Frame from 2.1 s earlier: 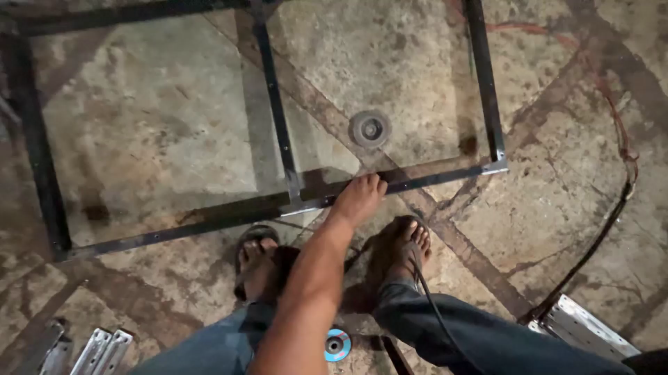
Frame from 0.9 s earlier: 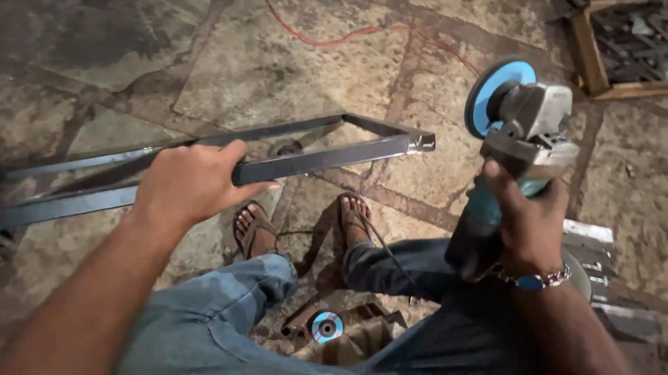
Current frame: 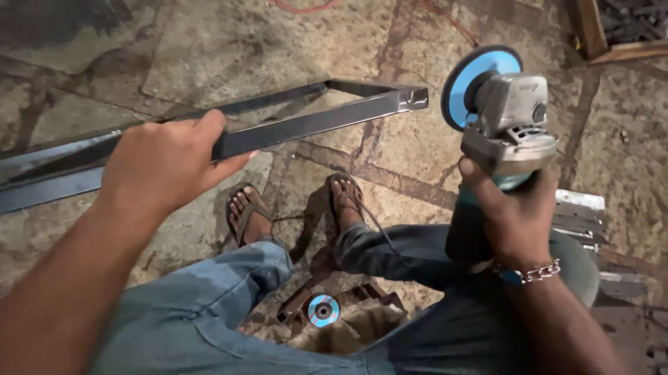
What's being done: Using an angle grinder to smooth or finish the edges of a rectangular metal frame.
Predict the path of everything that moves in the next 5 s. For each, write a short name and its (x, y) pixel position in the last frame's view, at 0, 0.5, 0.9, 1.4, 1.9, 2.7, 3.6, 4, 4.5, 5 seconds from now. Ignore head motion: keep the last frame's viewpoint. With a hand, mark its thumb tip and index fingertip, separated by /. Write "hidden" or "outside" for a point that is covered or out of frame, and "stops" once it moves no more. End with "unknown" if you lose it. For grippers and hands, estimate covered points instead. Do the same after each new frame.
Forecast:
black rectangular metal frame: (68, 166) (67, 167) (71, 170) (80, 166) (83, 167) (87, 161) (95, 161) (94, 162) (83, 165) (85, 164)
angle grinder with blue disc: (505, 154) (500, 155) (483, 159) (467, 143) (451, 140) (457, 132) (440, 144) (447, 139) (452, 127) (429, 134)
left hand: (250, 155)/(206, 138) (255, 150)/(209, 133) (257, 160)/(217, 139) (262, 165)/(222, 146) (260, 163)/(225, 145) (256, 160)/(223, 141) (253, 158)/(221, 139) (254, 160)/(223, 139) (255, 160)/(226, 141) (256, 156)/(223, 136)
right hand: (468, 166)/(496, 140) (463, 166)/(488, 140) (450, 169)/(478, 143) (428, 152)/(464, 131) (414, 150)/(457, 126) (415, 141)/(465, 120) (406, 152)/(457, 133) (409, 145)/(460, 124) (411, 135)/(457, 115) (398, 145)/(448, 123)

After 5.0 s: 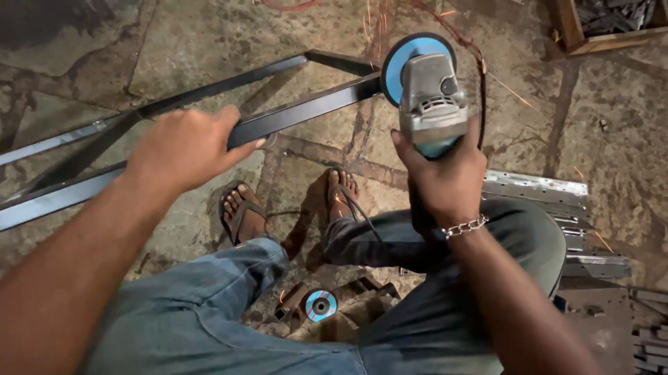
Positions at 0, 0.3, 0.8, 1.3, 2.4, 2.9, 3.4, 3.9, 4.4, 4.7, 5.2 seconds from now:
black rectangular metal frame: (89, 153) (86, 156) (69, 146) (79, 147) (84, 154) (87, 154) (90, 152) (92, 150) (91, 149) (95, 149) (90, 150)
angle grinder with blue disc: (433, 127) (460, 112) (447, 142) (456, 127) (439, 120) (433, 118) (443, 112) (429, 118) (437, 117) (436, 120) (425, 122)
left hand: (260, 148)/(227, 128) (258, 149)/(227, 127) (242, 118)/(226, 94) (280, 136)/(236, 116) (277, 141)/(242, 125) (279, 139)/(246, 125) (278, 139)/(248, 125) (277, 140)/(251, 119) (276, 141)/(244, 125) stops
right hand: (402, 138)/(452, 116) (426, 118)/(470, 106) (410, 147)/(453, 124) (416, 134)/(462, 118) (399, 127)/(452, 114) (395, 128)/(448, 108) (400, 119)/(454, 104) (393, 126)/(446, 112) (396, 121)/(448, 114) (396, 123)/(446, 117) (389, 127)/(440, 116)

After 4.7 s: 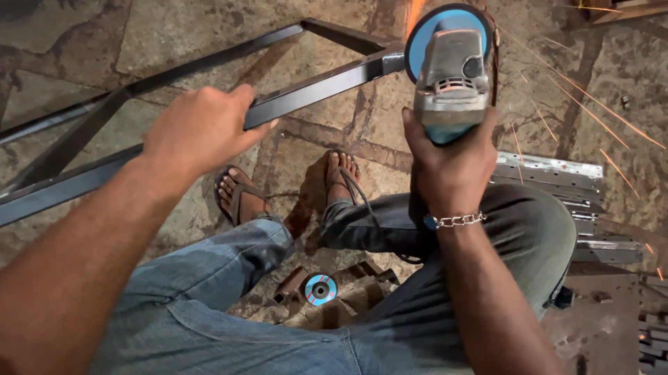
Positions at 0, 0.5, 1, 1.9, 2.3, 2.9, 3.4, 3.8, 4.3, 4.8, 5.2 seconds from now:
black rectangular metal frame: (73, 141) (67, 142) (68, 136) (61, 134) (60, 133) (55, 119) (43, 130) (46, 141) (57, 136) (57, 130) (56, 127)
angle grinder with blue disc: (451, 112) (438, 114) (454, 104) (445, 112) (440, 114) (468, 129) (462, 106) (446, 109) (445, 110) (450, 108) (462, 99)
left hand: (273, 130)/(241, 111) (271, 128)/(239, 108) (271, 128)/(240, 108) (271, 131)/(240, 109) (270, 125)/(239, 107) (247, 92)/(205, 67) (255, 111)/(217, 88) (264, 125)/(226, 103) (261, 121)/(224, 101) stops
right hand: (405, 115)/(462, 109) (397, 120)/(455, 109) (408, 109)/(463, 96) (401, 118)/(453, 98) (402, 120)/(455, 100) (426, 134)/(467, 111) (420, 114)/(463, 92) (404, 120)/(454, 94) (403, 118)/(451, 93) (403, 116)/(457, 95) (412, 109)/(465, 82)

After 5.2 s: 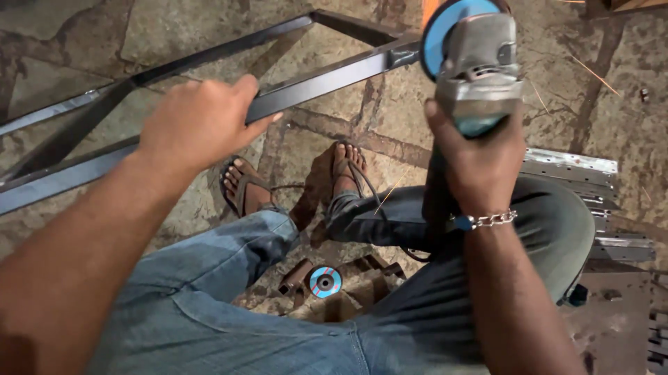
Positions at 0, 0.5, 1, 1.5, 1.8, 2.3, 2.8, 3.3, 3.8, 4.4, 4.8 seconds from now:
black rectangular metal frame: (75, 130) (74, 128) (69, 129) (67, 130) (68, 132) (67, 131) (60, 133) (3, 88) (59, 118) (49, 127) (57, 126)
angle grinder with blue disc: (478, 101) (449, 105) (456, 99) (466, 102) (458, 107) (457, 109) (484, 99) (470, 128) (483, 108) (470, 103) (464, 103)
left hand: (273, 121)/(239, 100) (270, 124)/(238, 101) (271, 125)/(237, 103) (270, 124)/(237, 103) (272, 122)/(238, 99) (271, 121)/(235, 99) (256, 100)/(221, 84) (226, 30)/outside (268, 105)/(222, 82) (274, 118)/(233, 96) (269, 116)/(233, 94)
right hand: (427, 111)/(481, 84) (406, 114)/(462, 96) (408, 106)/(473, 88) (418, 106)/(475, 89) (413, 116)/(465, 99) (414, 116)/(458, 95) (446, 103)/(485, 86) (435, 136)/(465, 116) (441, 114)/(483, 94) (430, 108)/(468, 95) (421, 109)/(459, 95)

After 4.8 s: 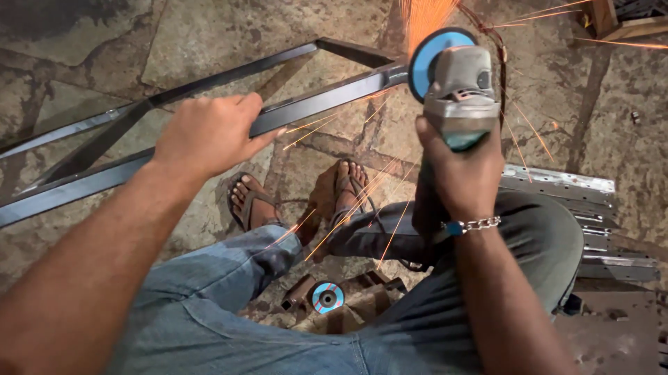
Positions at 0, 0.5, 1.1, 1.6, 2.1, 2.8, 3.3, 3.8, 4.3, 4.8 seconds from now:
black rectangular metal frame: (94, 149) (98, 145) (99, 146) (92, 146) (91, 145) (72, 128) (95, 155) (99, 152) (101, 151) (109, 150)
angle grinder with blue disc: (460, 119) (457, 119) (474, 124) (446, 123) (465, 114) (476, 132) (466, 118) (447, 122) (449, 118) (447, 112)
left hand: (279, 136)/(247, 117) (281, 136)/(248, 118) (274, 128)/(240, 108) (277, 128)/(241, 108) (275, 130)/(241, 112) (253, 75)/(205, 38) (275, 137)/(236, 114) (282, 138)/(245, 117) (276, 137)/(245, 117) (277, 142)/(245, 122)
right hand: (419, 126)/(455, 112) (417, 128)/(456, 111) (440, 129)/(468, 115) (411, 136)/(454, 117) (427, 122)/(461, 108) (441, 138)/(464, 123) (422, 126)/(476, 109) (407, 130)/(466, 114) (410, 126)/(463, 110) (407, 120)/(457, 104)

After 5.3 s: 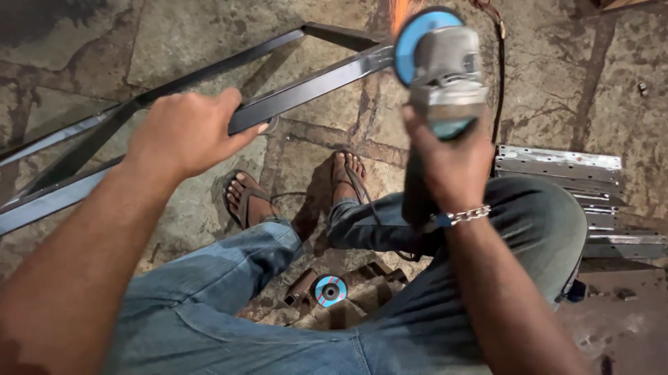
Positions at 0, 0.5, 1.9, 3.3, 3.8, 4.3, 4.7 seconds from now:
black rectangular metal frame: (81, 149) (83, 140) (95, 137) (74, 134) (82, 134) (86, 131) (89, 132)
angle grinder with blue disc: (448, 105) (492, 103) (451, 91) (463, 109) (451, 92) (440, 81) (428, 76)
left hand: (262, 131)/(228, 111) (267, 126)/(230, 111) (274, 162)/(261, 138) (240, 130)/(230, 109) (250, 147)/(241, 130) (258, 154)/(247, 131) (258, 151)/(248, 127)
right hand: (407, 114)/(452, 93) (454, 100)/(483, 86) (414, 103)/(442, 104) (431, 119)/(457, 109) (413, 103)/(454, 83) (401, 96)/(448, 80) (393, 98)/(445, 85)

